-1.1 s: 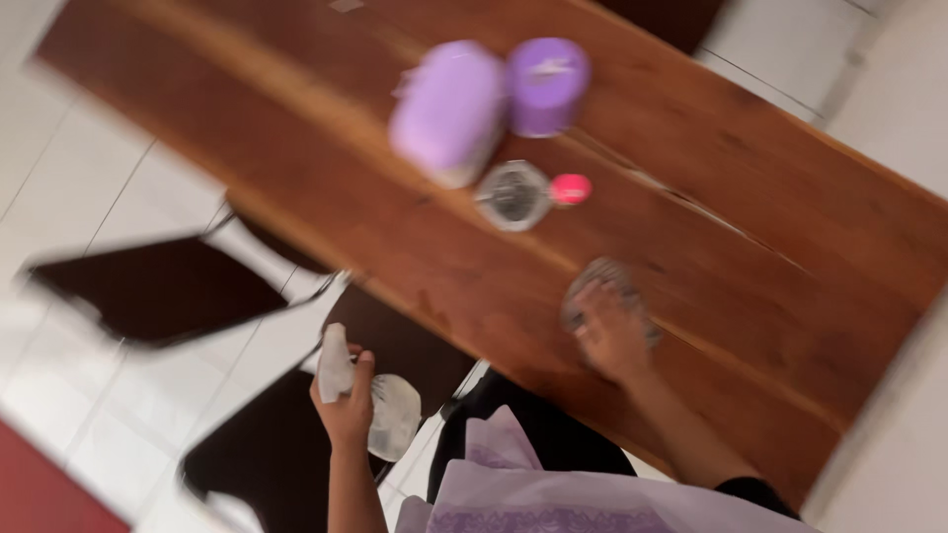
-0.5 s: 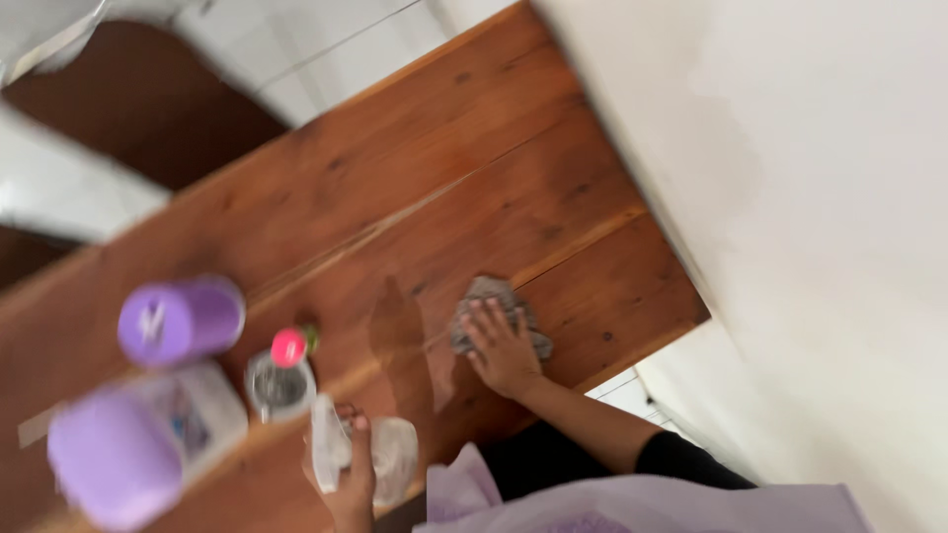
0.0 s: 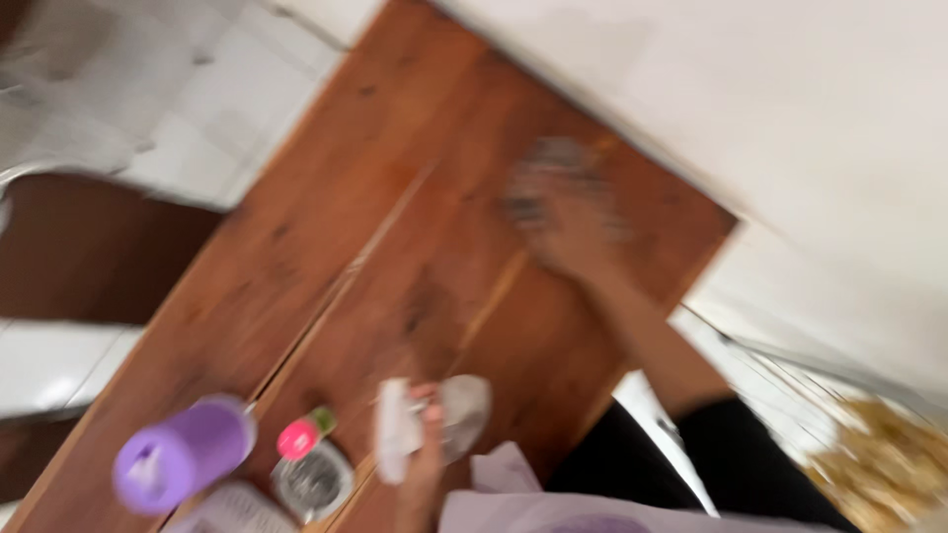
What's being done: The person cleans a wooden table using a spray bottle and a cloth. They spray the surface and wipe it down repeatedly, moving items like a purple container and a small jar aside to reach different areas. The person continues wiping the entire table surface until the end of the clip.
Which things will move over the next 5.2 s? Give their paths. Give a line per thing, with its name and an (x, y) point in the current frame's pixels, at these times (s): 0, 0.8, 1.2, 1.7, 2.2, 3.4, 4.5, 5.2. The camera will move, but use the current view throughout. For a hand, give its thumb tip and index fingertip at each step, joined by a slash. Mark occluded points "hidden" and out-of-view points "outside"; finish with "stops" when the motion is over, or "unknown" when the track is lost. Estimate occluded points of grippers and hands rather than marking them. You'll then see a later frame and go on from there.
gray striped cloth: (563, 192) (554, 295) (553, 314) stops
clear spray bottle with white nozzle: (427, 422) (461, 501) (425, 491) (478, 398) (461, 428) stops
crumpled white tissue: hidden hidden hidden (431, 378) (460, 381) (304, 490) stops
round purple tissue holder: (181, 455) (181, 455) (181, 455) (181, 455) (181, 455) (181, 455) (168, 456) outside
white tissue strip: (145, 469) (145, 469) (145, 469) (145, 469) (145, 469) (145, 469) (162, 448) outside
left hand: (437, 405)/(424, 393) (489, 491)/(475, 474) (437, 487)/(423, 459) (415, 424)/(399, 388) (430, 429)/(438, 401) outside outside outside
right hand: (527, 224)/(535, 181) (523, 325)/(524, 289) (451, 500)/(438, 467) (453, 419)/(491, 377) (432, 512)/(433, 479) (311, 485)/(265, 492) (203, 464)/(147, 443) outside

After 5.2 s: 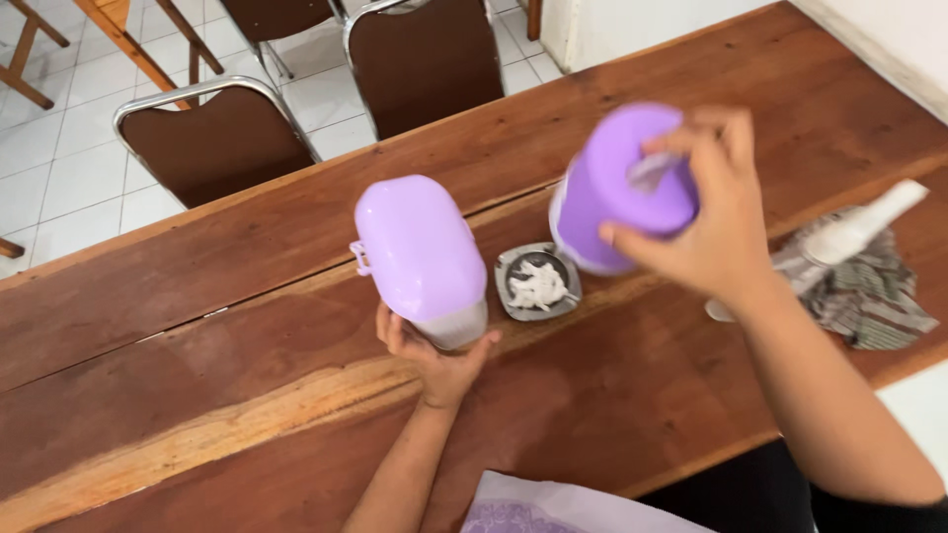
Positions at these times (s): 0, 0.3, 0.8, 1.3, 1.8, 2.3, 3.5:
round purple tissue holder: (625, 190) (660, 306) (653, 343) (654, 359) (663, 339) (663, 351) (663, 362)
white tissue strip: (650, 169) (674, 291) (650, 327) (669, 322) (712, 290) (726, 314) (719, 322)
left hand: (497, 329)/(392, 309) (528, 341)/(442, 353) (662, 365)/(636, 333) (690, 340)/(677, 319) (690, 348)/(679, 301) (682, 323)/(688, 308) (660, 346)/(668, 337)
right hand: (611, 228)/(654, 159) (644, 332)/(674, 279) (646, 364)/(660, 321) (685, 333)/(676, 307) (725, 276)/(719, 263) (689, 308)/(693, 266) (720, 306)/(701, 288)

